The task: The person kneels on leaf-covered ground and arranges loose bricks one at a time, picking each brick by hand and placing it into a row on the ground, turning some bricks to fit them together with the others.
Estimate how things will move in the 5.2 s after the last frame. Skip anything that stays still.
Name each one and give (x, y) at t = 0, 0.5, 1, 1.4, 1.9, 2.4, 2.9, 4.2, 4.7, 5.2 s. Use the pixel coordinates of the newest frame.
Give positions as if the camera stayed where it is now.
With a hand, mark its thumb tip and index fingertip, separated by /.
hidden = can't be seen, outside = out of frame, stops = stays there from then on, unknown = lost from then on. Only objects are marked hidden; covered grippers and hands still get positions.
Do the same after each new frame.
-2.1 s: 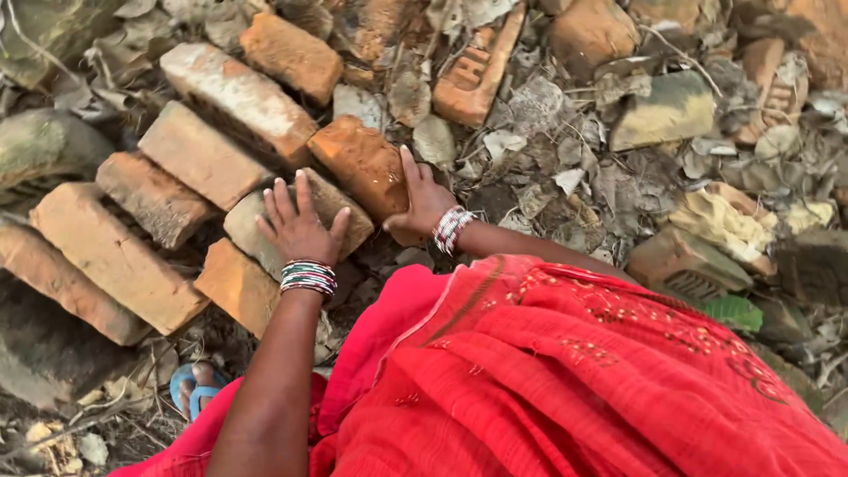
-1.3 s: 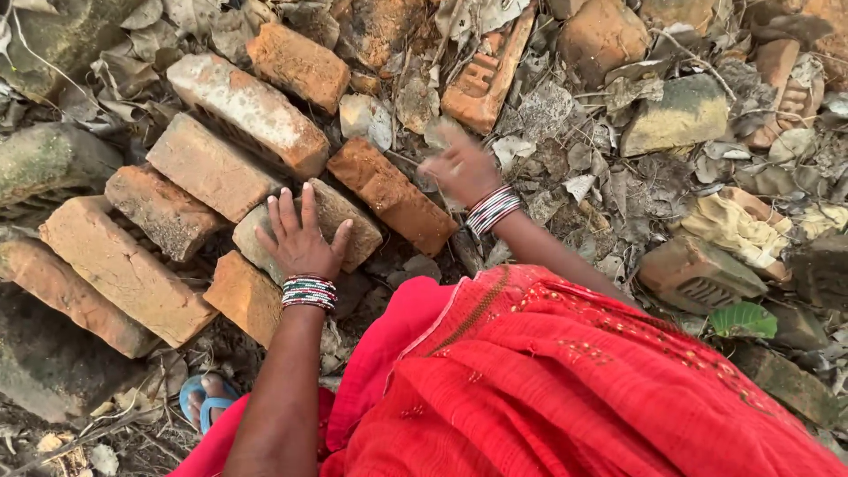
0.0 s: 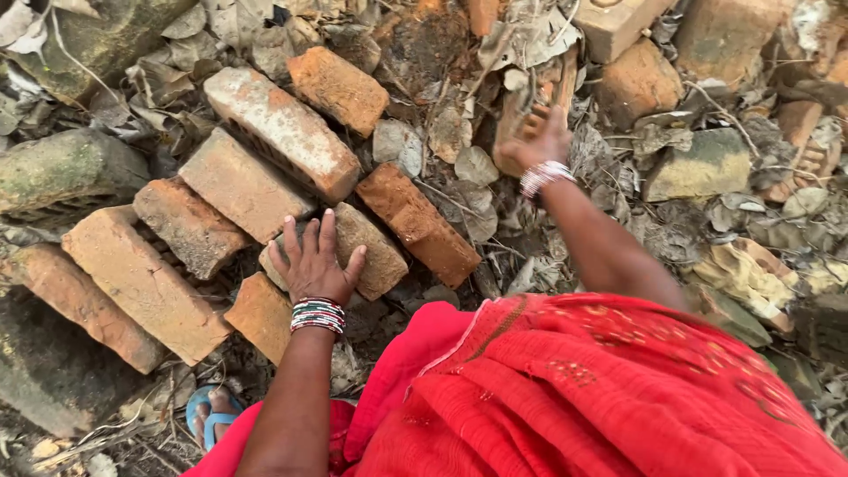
orange brick with black spot: (535, 106) (538, 199) (535, 203) (530, 204) (429, 159) stops
mossy tan brick: (726, 315) (726, 315) (726, 315) (726, 315) (726, 315) (726, 315) (726, 315) (743, 334) (649, 305) (597, 277)
left hand: (365, 249)/(329, 212) (363, 251)/(328, 214) (364, 246)/(328, 209) (368, 248)/(333, 210) (364, 247)/(330, 209) (371, 248)/(338, 209) (501, 268)/(510, 231) (528, 265)/(543, 232) (566, 298)/(597, 238) (539, 289)/(580, 245)
right hand: (499, 149)/(556, 111) (528, 269)/(558, 213) (529, 271)/(565, 209) (550, 235)/(546, 200) (467, 202)/(481, 155) (514, 293)/(514, 268) (636, 304)/(641, 302) (700, 342)/(714, 312) (590, 297)/(621, 271) (567, 305)/(598, 249)

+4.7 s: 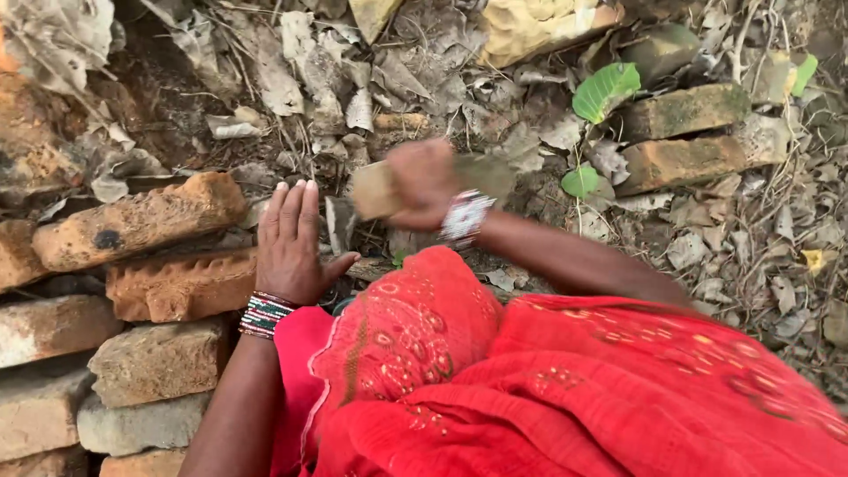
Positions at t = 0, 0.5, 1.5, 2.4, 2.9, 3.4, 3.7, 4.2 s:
mossy tan brick: (432, 186) (355, 214) (373, 208) (373, 205) (379, 210) (377, 211) (378, 211) (390, 205)
broken mossy wedge-shaped brick: (375, 13) (375, 13) outside outside (427, 50) (427, 52) (418, 52) (425, 51)
left hand: (350, 256)/(309, 185) (336, 257)/(320, 190) (357, 212)/(369, 178) (360, 207)/(368, 171) (361, 220)/(370, 172) (356, 222)/(369, 173) (357, 224)/(370, 175) (366, 210)/(382, 171)
right hand: (389, 216)/(392, 165) (369, 251)/(343, 174) outside outside (448, 123)/(472, 94) (445, 133)/(492, 74) (436, 95)/(482, 8) (446, 93)/(476, 17)

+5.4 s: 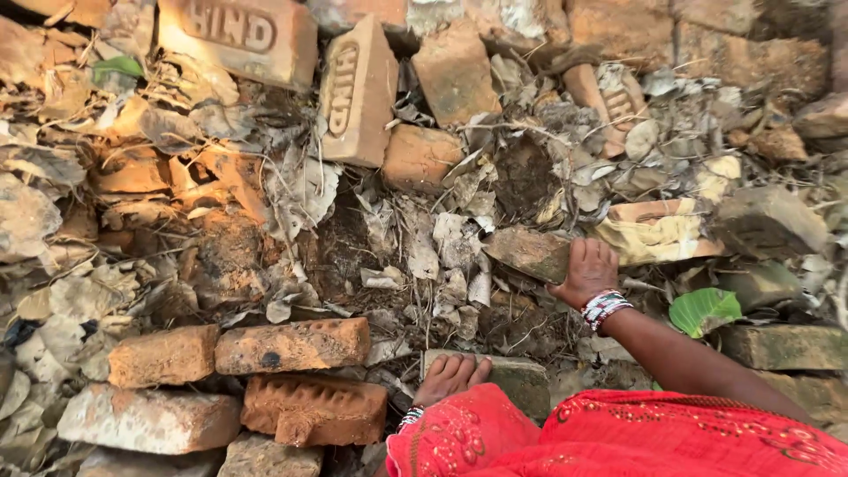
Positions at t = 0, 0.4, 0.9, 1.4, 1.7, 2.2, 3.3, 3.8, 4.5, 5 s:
mossy tan brick: (486, 380) (483, 391) (464, 412) outside outside outside outside (61, 446) (130, 267) (119, 243)
broken mossy wedge-shaped brick: (533, 253) (528, 252) (528, 261) (420, 263) (259, 294) (275, 246) stops
left hand: (477, 385)/(484, 356) (476, 380)/(483, 352) (467, 384)/(472, 365) outside/(368, 466) outside outside outside (103, 450)/(44, 389) outside outside
right hand: (548, 289)/(575, 246) (544, 287)/(570, 237) (527, 293)/(566, 253) (435, 292)/(447, 226) (287, 323)/(288, 258) (282, 393)/(263, 326) outside (120, 455)/(41, 396) (188, 283)/(169, 238) (167, 263)/(151, 198)

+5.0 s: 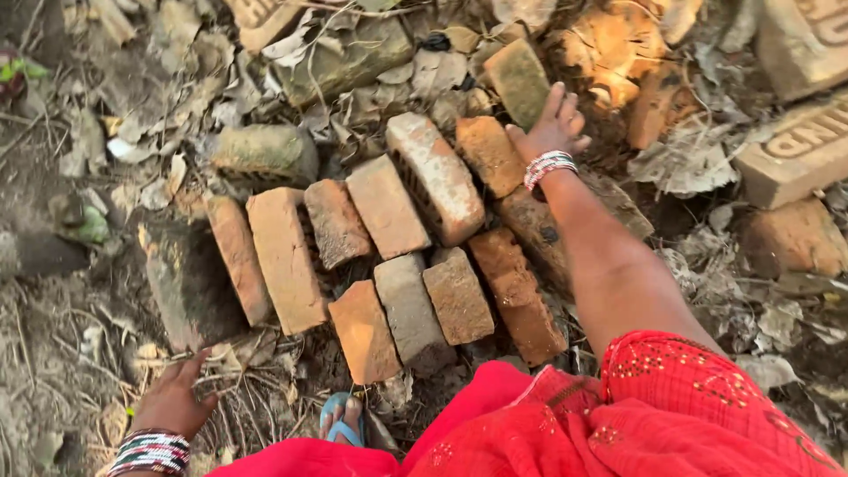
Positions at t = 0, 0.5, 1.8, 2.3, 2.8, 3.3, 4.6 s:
mossy tan brick: (522, 87) (523, 87) (465, 140) stops
blackened mossy brick: (189, 282) (189, 282) (171, 242) (172, 251) (193, 308) (208, 294) (230, 316)
left hand: (219, 395)/(204, 347) (216, 402)/(201, 358) (186, 277)/(130, 275) (203, 286)/(158, 282) (226, 352)/(179, 353) (234, 335)/(189, 336) (242, 366)/(178, 351)
right hand: (508, 126)/(559, 84) (538, 146)/(578, 65) (466, 290)/(448, 232) (455, 346)/(444, 289) (427, 336)/(408, 285) (434, 353)/(417, 297) (365, 367)/(341, 331)

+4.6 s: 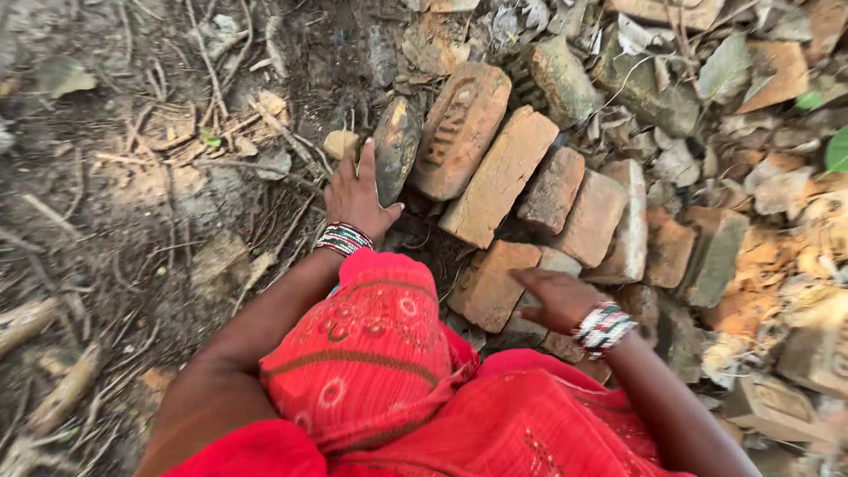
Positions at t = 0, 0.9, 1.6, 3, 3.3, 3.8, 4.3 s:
blackened mossy brick: (395, 148) (397, 206) (409, 206) (445, 247) (449, 220) stops
left hand: (399, 210)/(366, 143) (429, 179)/(417, 99) (442, 168)/(425, 110) (416, 212)/(408, 178) (421, 108)/(414, 78) unknown
right hand: (522, 314)/(514, 269) (401, 276)/(406, 255) (428, 288)/(443, 260) (492, 271)/(508, 218) (535, 197)/(574, 132) (530, 209)/(579, 149) (519, 211)/(567, 154)

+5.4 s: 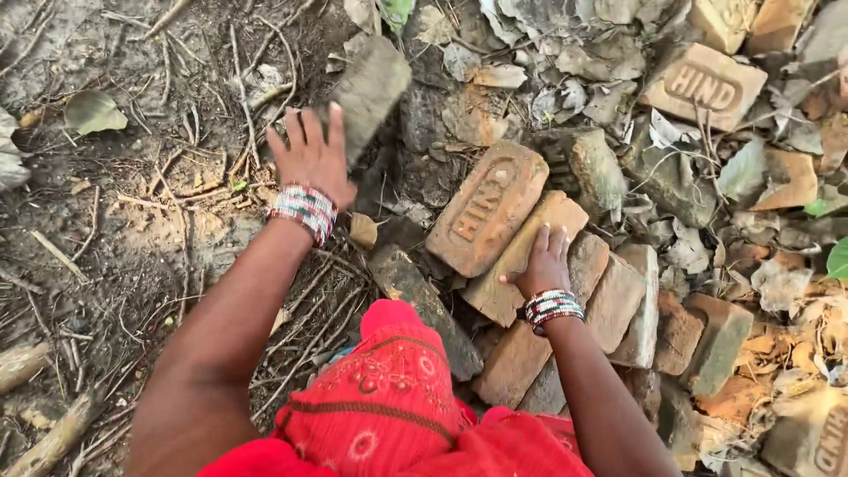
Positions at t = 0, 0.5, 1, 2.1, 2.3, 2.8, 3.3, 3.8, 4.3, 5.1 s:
grey-green brick: (363, 99) (348, 98) (387, 134) (418, 163) (412, 156) (412, 156) hidden hidden hidden hidden
orange HIND-stamped brick: (488, 207) (488, 207) (488, 207) (488, 207) (494, 218) (537, 266) (561, 290) hidden hidden hidden
left hand: (353, 188)/(337, 101) (354, 164)/(308, 78) (399, 177)/(383, 80) (455, 255)/(470, 206) (477, 300)/(502, 257) (483, 329)/(498, 308) (539, 373)/(560, 362) (551, 393)/(585, 367) (552, 357)/(567, 336) (609, 378)/(609, 357)
right hand: (502, 279)/(551, 224) (498, 277)/(545, 220) (492, 278)/(537, 223) (493, 300)/(529, 252) (503, 323)/(520, 280) outside outside outside outside (643, 421)/(632, 419)

